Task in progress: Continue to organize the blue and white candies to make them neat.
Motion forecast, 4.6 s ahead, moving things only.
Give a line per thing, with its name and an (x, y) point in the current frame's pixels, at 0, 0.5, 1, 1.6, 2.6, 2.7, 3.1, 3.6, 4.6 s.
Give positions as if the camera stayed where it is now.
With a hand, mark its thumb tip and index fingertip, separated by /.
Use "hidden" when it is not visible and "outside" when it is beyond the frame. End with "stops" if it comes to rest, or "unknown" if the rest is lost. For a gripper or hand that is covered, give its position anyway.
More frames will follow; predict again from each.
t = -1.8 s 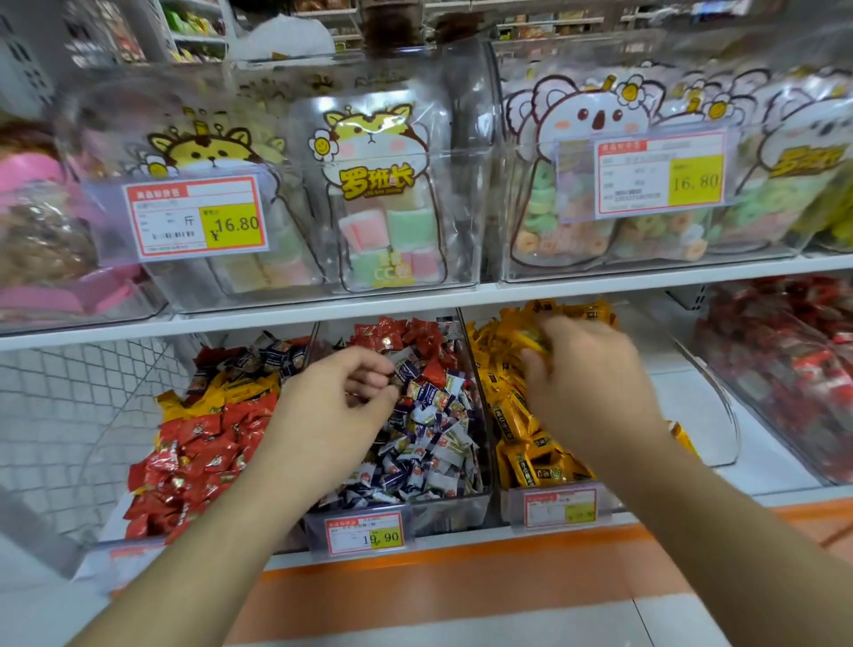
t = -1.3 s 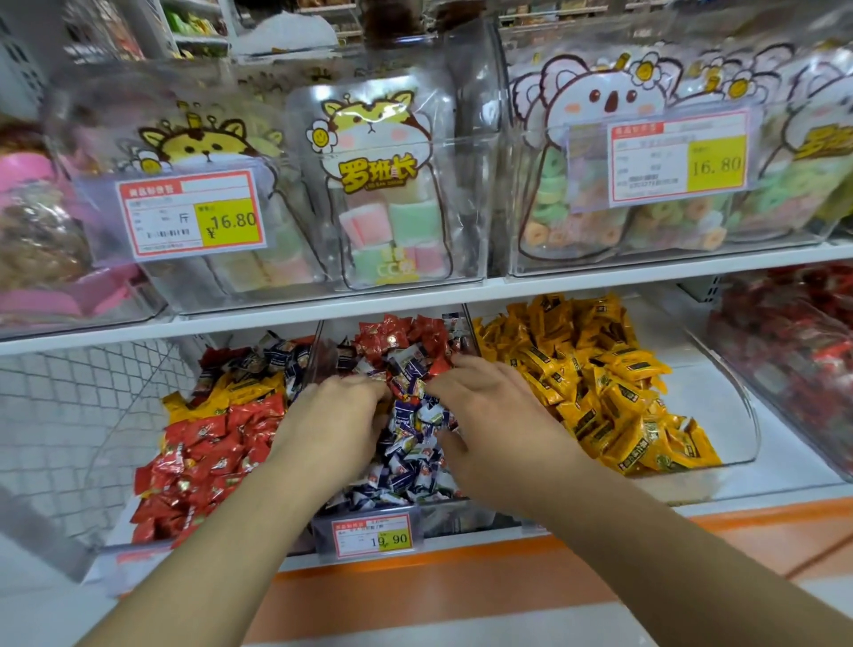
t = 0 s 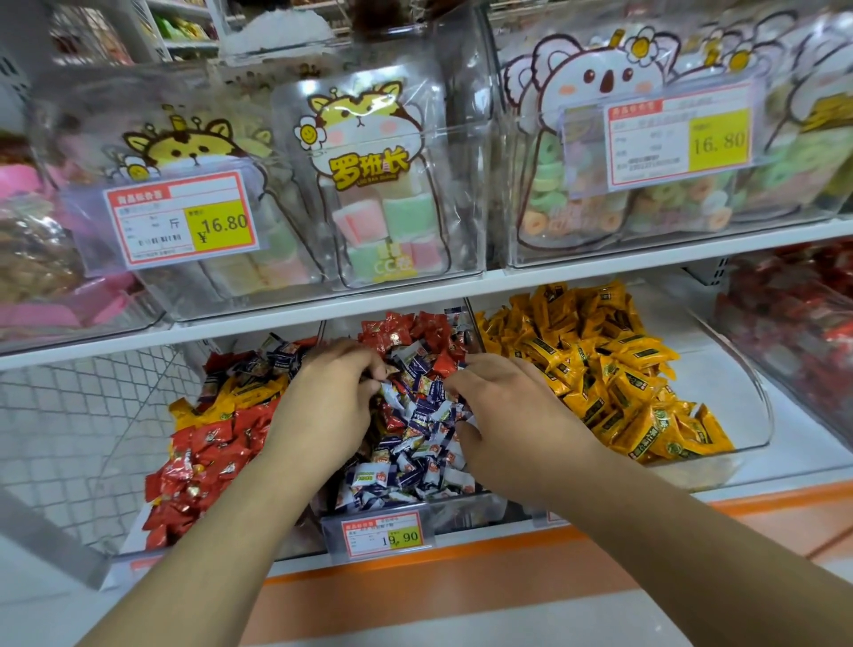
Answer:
yellow wrapped candy: hidden (382, 412) (438, 392) hidden hidden hidden hidden hidden hidden
yellow wrapped candy: hidden hidden hidden hidden (405, 404) (408, 405) (398, 396) (532, 331) hidden
pile of blue and white candies: (413, 443) (417, 453) (417, 453) (417, 453) (417, 453) (417, 453) (417, 453) (417, 453) (353, 460)
left hand: (372, 382)/(379, 383) (374, 382)/(377, 369) (416, 378)/(416, 368) (397, 401)/(403, 369) (403, 403)/(400, 385) (404, 396)/(402, 382) (386, 375)/(388, 363) (385, 376)/(385, 365) (339, 430)/(326, 365)
right hand: (456, 414)/(443, 378) (450, 413)/(431, 376) (426, 405)/(432, 355) (477, 398)/(469, 343) (472, 401)/(461, 373) (469, 400)/(459, 370) (467, 399)/(457, 365) (535, 348)/(543, 320) (382, 421)/(372, 400)

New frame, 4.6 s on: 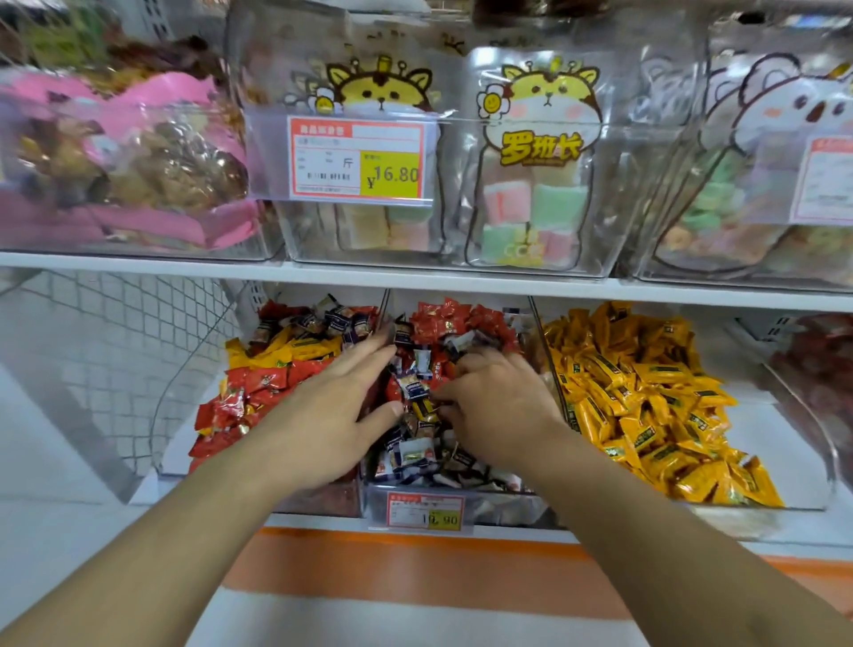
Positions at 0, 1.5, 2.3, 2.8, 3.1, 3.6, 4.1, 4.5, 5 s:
yellow wrapped candy: (426, 411) (426, 398) (629, 380) hidden hidden hidden hidden hidden hidden
yellow wrapped candy: hidden hidden hidden (430, 430) (430, 430) (430, 430) (508, 382) hidden hidden
pile of blue and white candies: (424, 434) (417, 433) (479, 423) (466, 427) (476, 429) (482, 431) (491, 435) stops
left hand: (403, 402)/(396, 336) (414, 407)/(400, 352) (444, 411)/(453, 358) (419, 386)/(431, 372) (473, 367)/(484, 356) (474, 365)/(474, 362) (506, 366)/(509, 363) (403, 361)/(404, 326) (393, 381)/(386, 324)
right hand: (438, 403)/(428, 380) (447, 412)/(443, 421) (617, 384)/(615, 364) (531, 410)/(513, 391) (542, 406)/(521, 374) (543, 392)/(526, 367) (515, 392)/(510, 379) (624, 370)/(652, 363) (432, 425)/(418, 402)

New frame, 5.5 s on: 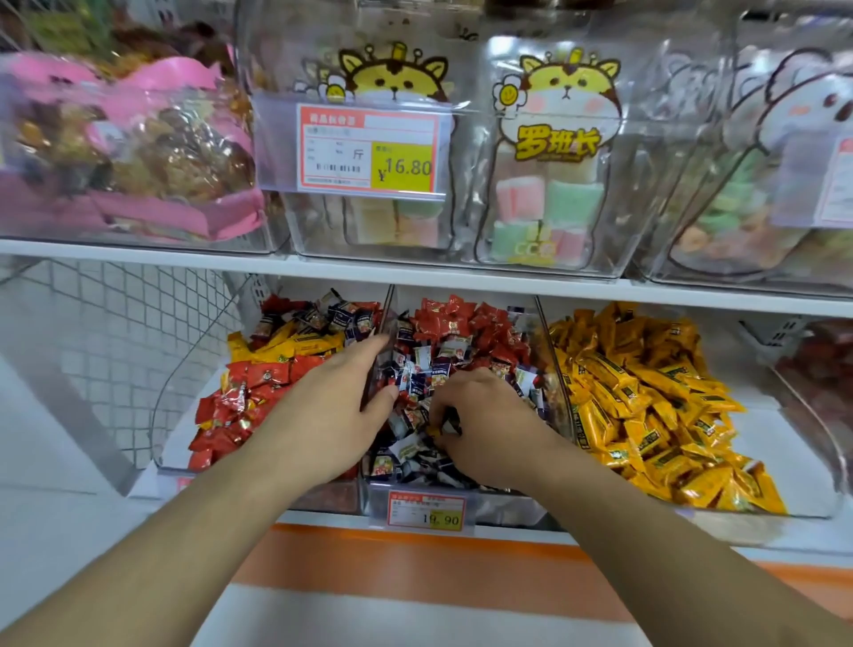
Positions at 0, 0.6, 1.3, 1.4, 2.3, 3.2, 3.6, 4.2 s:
yellow wrapped candy: (435, 435) (464, 386) (591, 370) (631, 351) hidden hidden hidden hidden
pile of blue and white candies: (416, 440) (416, 440) (416, 440) (416, 440) (499, 437) (501, 427) (484, 421) (486, 424)
left hand: (399, 381)/(389, 320) (452, 381)/(448, 344) (561, 388)/(547, 378) (546, 399)/(541, 377) (501, 417)/(494, 380) (505, 441)/(500, 408) (470, 396)/(471, 373) (493, 443)/(502, 420)
right hand: (448, 433)/(436, 429) (477, 363)/(482, 360) (581, 384)/(579, 363) (632, 367)/(636, 341) (547, 384)/(540, 350) (555, 382)/(544, 355) stops

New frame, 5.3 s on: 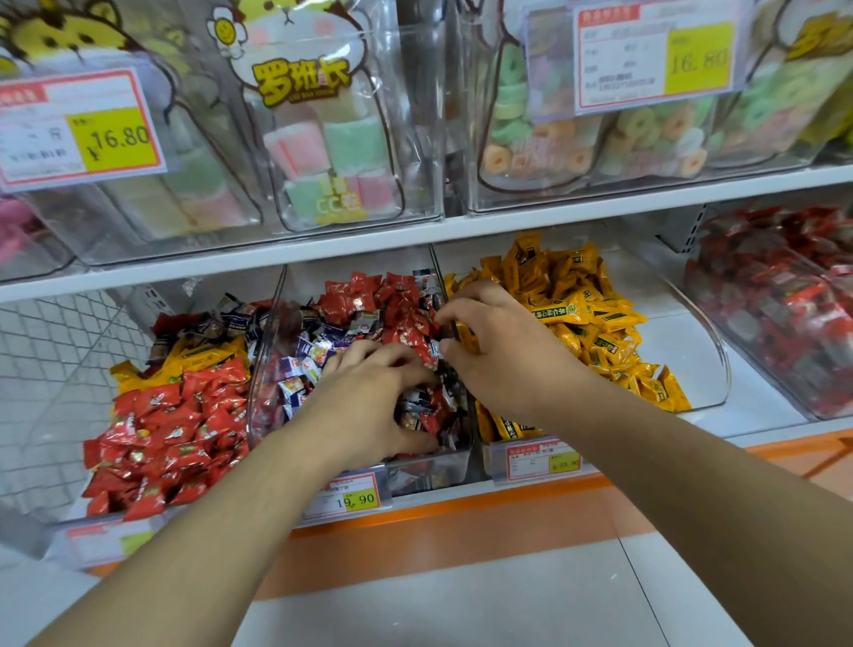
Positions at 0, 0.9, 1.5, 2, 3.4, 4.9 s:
pile of blue and white candies: (360, 374) (394, 409) (337, 403) (341, 410) (364, 401) (364, 401)
left hand: (442, 441)/(443, 369) (394, 396)/(401, 357) (272, 392)/(269, 320) (257, 410)/(260, 336) (157, 352)/(152, 313) (212, 358)/(201, 341)
right hand: (443, 337)/(437, 314) (443, 338)/(437, 312) (352, 388)/(343, 325) (322, 410)/(315, 355) (266, 384)/(255, 324) (327, 380)/(319, 329)

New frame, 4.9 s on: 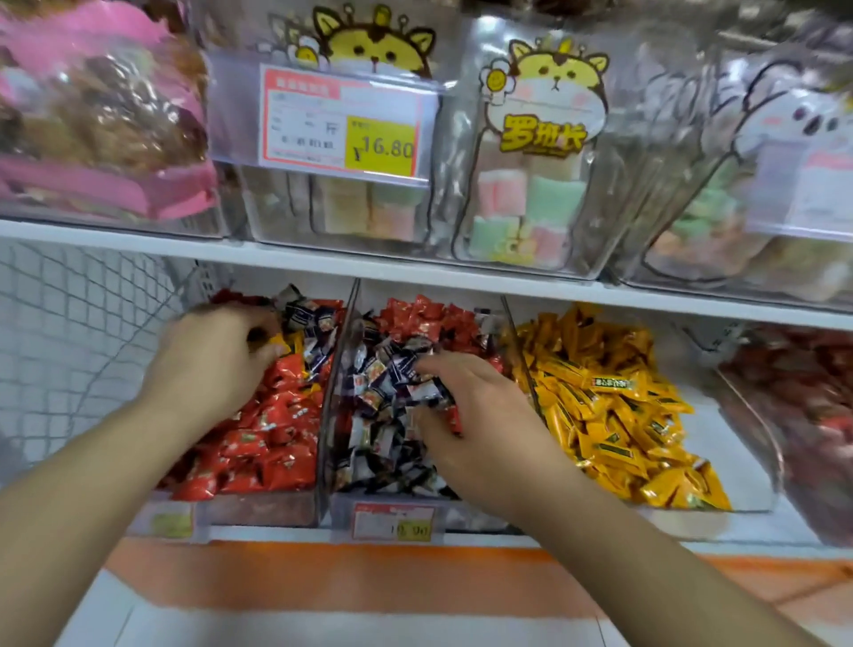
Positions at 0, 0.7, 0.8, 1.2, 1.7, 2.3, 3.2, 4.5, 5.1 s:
yellow wrapped candy: (276, 345) (454, 395) (486, 382) hidden hidden hidden hidden hidden hidden
yellow wrapped candy: hidden hidden hidden hidden hidden (282, 346) (564, 358) hidden hidden
left hand: (283, 348)/(276, 328) (429, 384)/(433, 390) (441, 387)/(447, 385) (413, 382)/(422, 371) (238, 339)/(238, 313) (294, 343)/(292, 329) (431, 366)/(428, 369) (310, 391)/(316, 381) (319, 388)/(319, 389)
right hand: (418, 401)/(414, 348) (457, 415)/(460, 394) (492, 404)/(494, 388) (544, 395)/(561, 350) (451, 405)/(455, 351) (443, 413)/(435, 366) (575, 378)/(576, 354) (367, 438)/(340, 385) (388, 431)/(370, 381)

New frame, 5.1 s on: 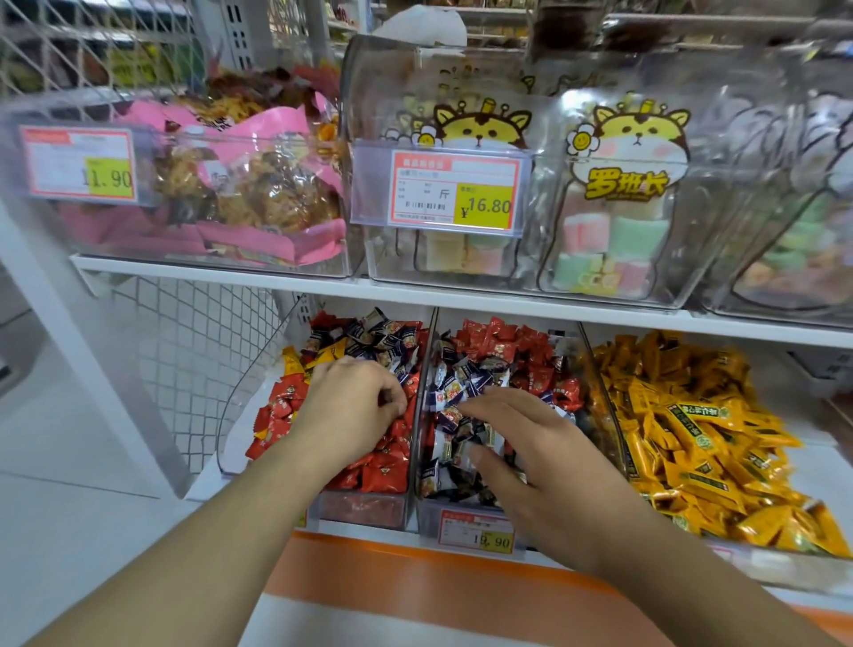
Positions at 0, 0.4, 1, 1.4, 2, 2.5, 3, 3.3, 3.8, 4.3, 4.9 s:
yellow wrapped candy: hidden (370, 367) (551, 398) hidden hidden hidden hidden hidden hidden hidden hidden
yellow wrapped candy: hidden hidden (382, 377) (372, 378) (363, 379) (387, 361) (667, 377) hidden hidden hidden hidden
yellow wrapped candy: hidden hidden hidden hidden hidden hidden hidden hidden (305, 369) (311, 363) (342, 375)
left hand: (404, 402)/(405, 403) (360, 338)/(364, 338) (510, 392)/(512, 401) (410, 371)/(410, 363) (342, 360)/(342, 353) (351, 350)/(359, 338) (491, 409)/(497, 394) (397, 387)/(408, 384) (284, 383)/(266, 339) (273, 367)/(265, 334) (334, 387)/(336, 352)
right hand: (474, 443)/(456, 397) (474, 438)/(459, 386) (550, 425)/(561, 416) (649, 402)/(683, 404) (538, 408)/(539, 367) (515, 418)/(510, 363) (657, 396)/(669, 375) (605, 398)/(624, 362) (341, 368)/(342, 331) (318, 371)/(331, 357) (337, 391)/(345, 371)

